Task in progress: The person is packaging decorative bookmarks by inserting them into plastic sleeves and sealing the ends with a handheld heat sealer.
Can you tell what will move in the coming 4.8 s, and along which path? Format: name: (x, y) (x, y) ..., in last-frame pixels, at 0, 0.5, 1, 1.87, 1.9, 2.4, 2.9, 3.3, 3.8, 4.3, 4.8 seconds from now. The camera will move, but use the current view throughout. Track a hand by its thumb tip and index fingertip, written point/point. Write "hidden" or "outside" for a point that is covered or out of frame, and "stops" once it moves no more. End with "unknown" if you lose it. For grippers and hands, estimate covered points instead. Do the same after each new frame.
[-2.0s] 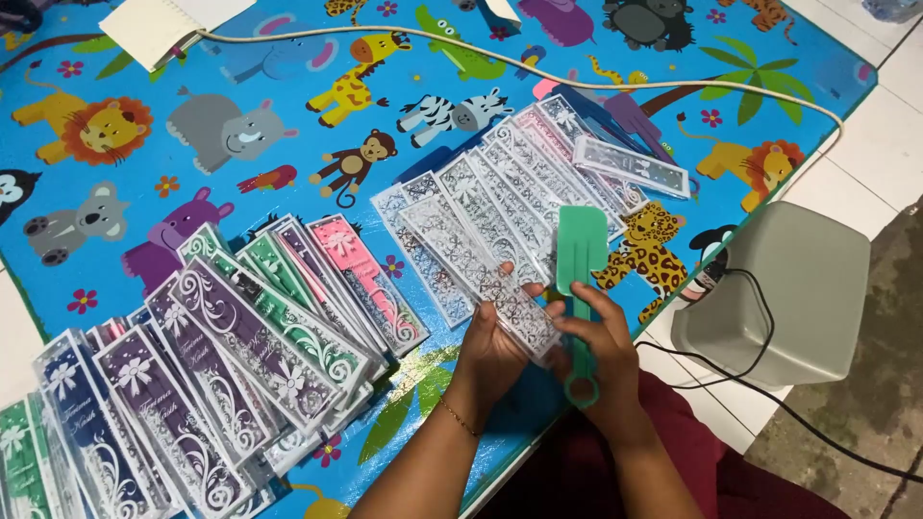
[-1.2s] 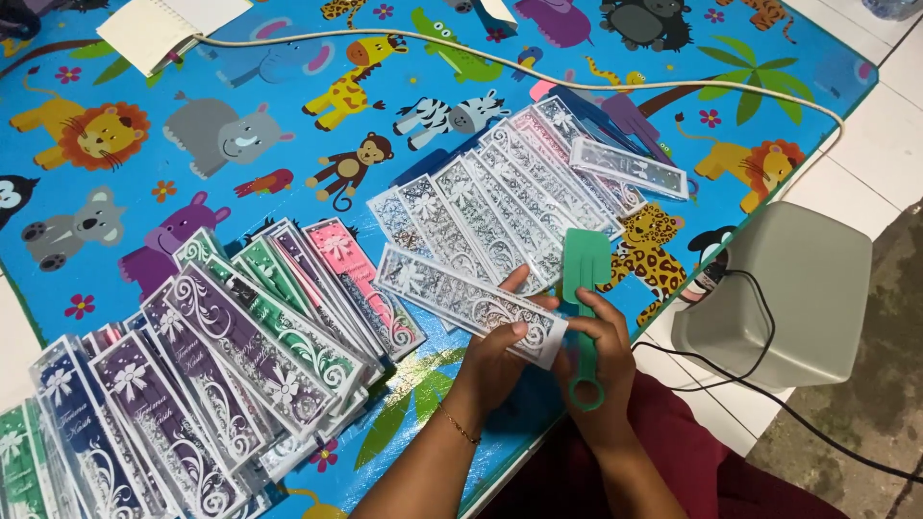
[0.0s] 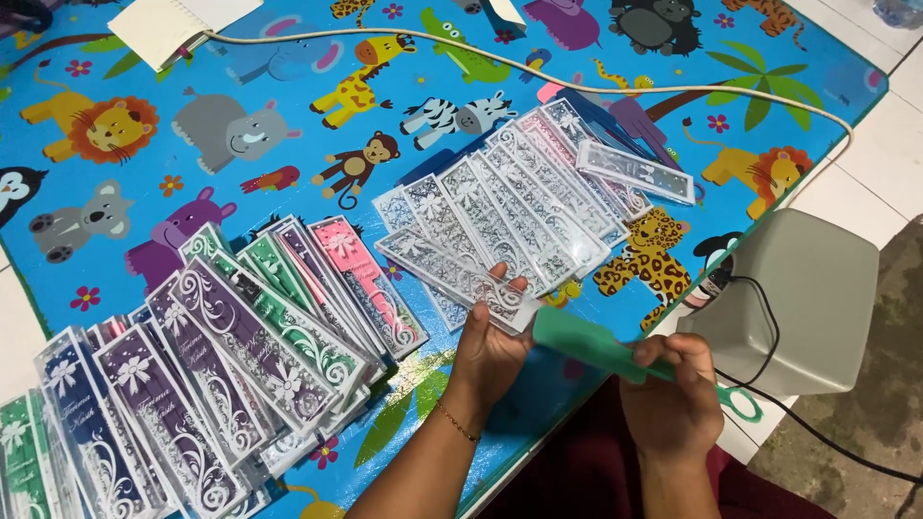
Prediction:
right hand: (684, 370)/(672, 343) (659, 351)/(653, 337) (664, 353)/(658, 342) (657, 364)/(645, 359) (659, 364)/(646, 359) (665, 363)/(653, 357) (651, 376)/(639, 370) (649, 371)/(636, 364) (658, 365)/(644, 361) (657, 359)/(648, 350) (663, 369)/(652, 364)

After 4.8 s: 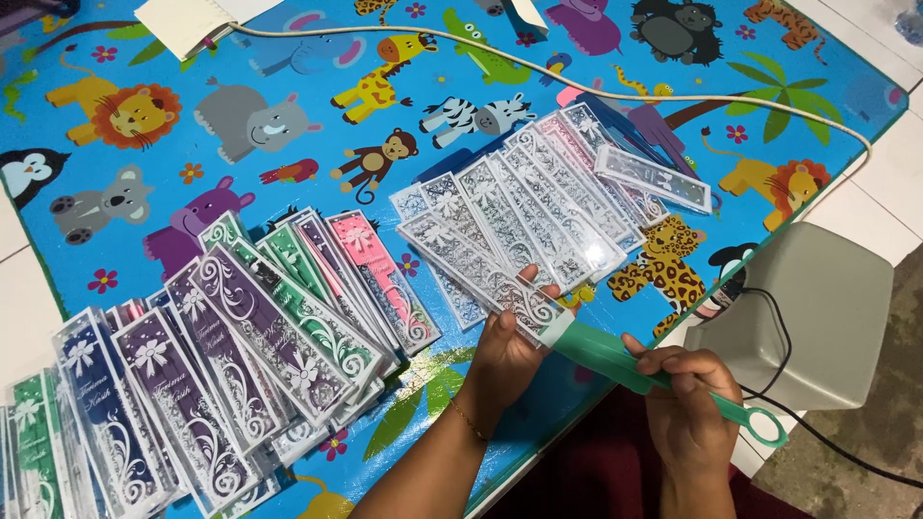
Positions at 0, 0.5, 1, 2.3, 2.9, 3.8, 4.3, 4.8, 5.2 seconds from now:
green plastic spatula: (658, 379) (657, 376) (659, 375) (580, 351) (529, 314) (517, 285) (526, 277) (519, 278) (537, 263)
clear patterned plastic sleeve: (485, 278) (483, 277) (473, 276) (474, 277) (488, 274) (517, 285) (526, 277) (519, 278) (537, 263)
left hand: (509, 313)/(534, 272) (512, 310)/(531, 275) (514, 308)/(519, 271) (500, 315)/(522, 267) (503, 321)/(542, 275) (532, 340)/(573, 288) (535, 337)/(581, 296) (536, 337)/(580, 294) (544, 317)/(593, 313)
right hand: (677, 375)/(667, 369) (680, 370)/(670, 362) (675, 370)/(661, 363) (625, 385)/(623, 371) (598, 410)/(591, 369) (586, 375)/(595, 327) (572, 370)/(582, 335) (583, 362)/(578, 330) (575, 359)/(578, 332)

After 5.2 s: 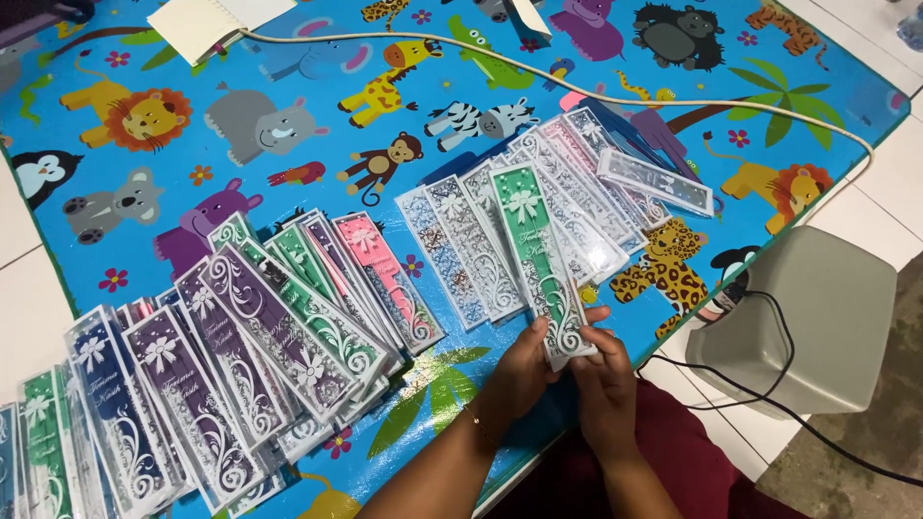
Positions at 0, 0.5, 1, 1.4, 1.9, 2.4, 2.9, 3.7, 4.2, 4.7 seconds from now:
green plastic spatula: (541, 264) (550, 260) (596, 266) (601, 259) (597, 261) (605, 244) (597, 259) (602, 246) (585, 260) (543, 275)
clear patterned plastic sleeve: (541, 264) (550, 260) (596, 266) (601, 259) (597, 261) (605, 244) (597, 259) (602, 246) (585, 260) (543, 275)
left hand: (547, 317)/(597, 313) (551, 317)/(593, 314) (582, 345)/(544, 276) (587, 343)/(592, 327) (591, 346)/(596, 335) (590, 350)/(594, 352) (581, 338)/(595, 333) (580, 338)/(585, 343) (560, 325)/(528, 269) (557, 320)/(562, 285)
right hand: (578, 360)/(582, 333) (564, 364)/(585, 324) (613, 357)/(611, 341) (622, 352)/(618, 336) (606, 352)/(608, 339) (603, 356)/(604, 348) (624, 346)/(615, 323) (601, 351)/(597, 345) (615, 365)/(605, 368) (601, 359)/(604, 328)

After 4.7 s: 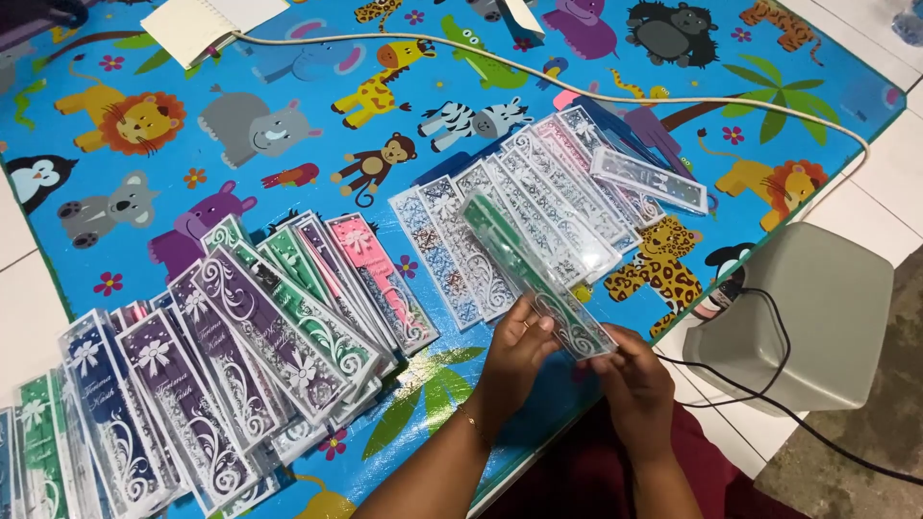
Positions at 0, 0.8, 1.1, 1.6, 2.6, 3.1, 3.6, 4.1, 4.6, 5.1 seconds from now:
green plastic spatula: (538, 275) (536, 297) (535, 301) (542, 309) (540, 303) (542, 304) (542, 313) (538, 313) (542, 314) (519, 322)
clear patterned plastic sleeve: (538, 275) (536, 297) (535, 301) (542, 309) (540, 303) (542, 304) (542, 313) (538, 313) (542, 314) (519, 322)
left hand: (551, 320)/(557, 285) (552, 326)/(563, 298) (560, 340)/(570, 303) (555, 335)/(547, 290) (546, 321)/(533, 278) (531, 318)/(537, 292) (484, 308)/(510, 268) (486, 309)/(516, 272) (497, 311)/(525, 274) (476, 303)/(527, 280)
right hand: (597, 359)/(599, 327) (614, 342)/(607, 310) (607, 349)/(593, 312) (592, 367)/(583, 317) (577, 364)/(582, 317) (579, 370)/(590, 315) (583, 375)/(589, 322) (578, 376)/(586, 323) (583, 373)/(587, 324) (539, 401)/(567, 340)

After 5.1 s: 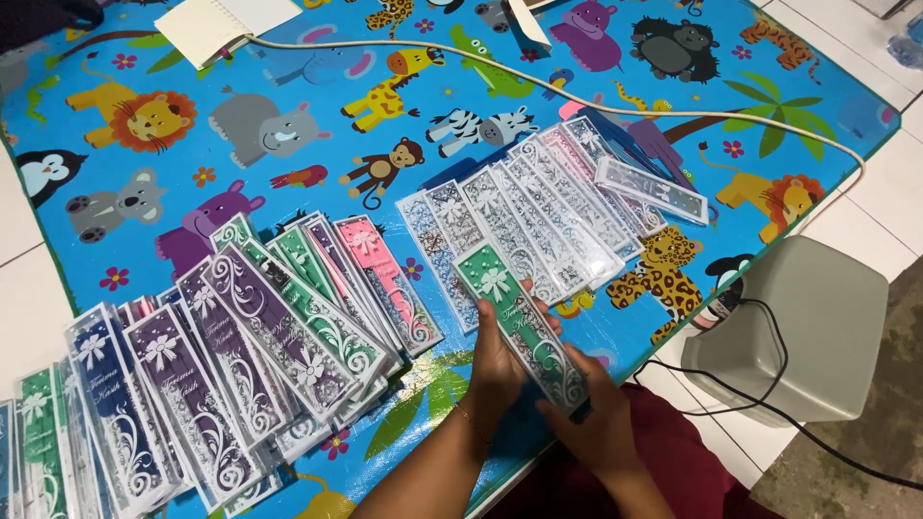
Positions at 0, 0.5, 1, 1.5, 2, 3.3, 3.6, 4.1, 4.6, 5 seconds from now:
green plastic spatula: (522, 326) (513, 328) (520, 327) (521, 322) (566, 303) (396, 279) stops
clear patterned plastic sleeve: (522, 326) (513, 328) (520, 327) (521, 322) (566, 303) (396, 279) stops
clear patterned plastic sleeve: (463, 225) (463, 225) (463, 225) (463, 225) (463, 225) (463, 225) (463, 225) (450, 245) (430, 249) (580, 257)
left hand: (480, 306)/(530, 285) (469, 305)/(534, 295) (477, 304)/(541, 281) (485, 302)/(533, 276) (498, 300)/(550, 290) (566, 328)/(587, 337) (567, 328)/(586, 335) (582, 349)/(590, 338) (577, 353)/(583, 330) (537, 320)/(565, 301)
right hand: (540, 405)/(568, 345) (522, 418)/(563, 355) (533, 407)/(574, 353) (537, 407)/(566, 358) (570, 395)/(602, 356) (411, 353)/(399, 310) (415, 342)/(402, 310) (480, 306)/(465, 264) (512, 285)/(493, 246) (625, 317)/(627, 285)

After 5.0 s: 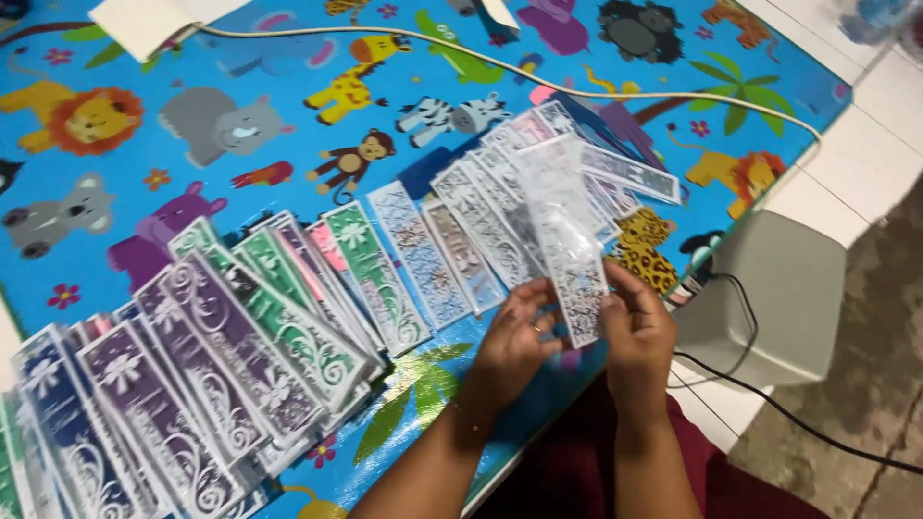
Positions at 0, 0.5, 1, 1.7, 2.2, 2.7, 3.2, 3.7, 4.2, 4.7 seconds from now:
clear patterned plastic sleeve: (564, 241) (499, 302) (497, 287) (508, 288) (540, 292) (527, 282) (532, 280) (523, 274) (505, 270) (497, 259)
left hand: (522, 306)/(549, 285) (471, 292)/(505, 263) (468, 306)/(528, 269) (491, 311)/(536, 273) (540, 317)/(550, 282) (501, 298)/(524, 267) (544, 323)/(550, 283) (524, 310)/(536, 276) (538, 318)/(522, 271) (550, 313)/(538, 272)
right hand: (609, 298)/(608, 266) (549, 378)/(572, 325) (549, 359)/(544, 358) (539, 367)/(559, 343) (564, 354)/(564, 339) (566, 366)/(556, 344) (573, 354)/(573, 333) (582, 362)/(578, 339) (657, 145)/(662, 126) (661, 166)/(660, 171)

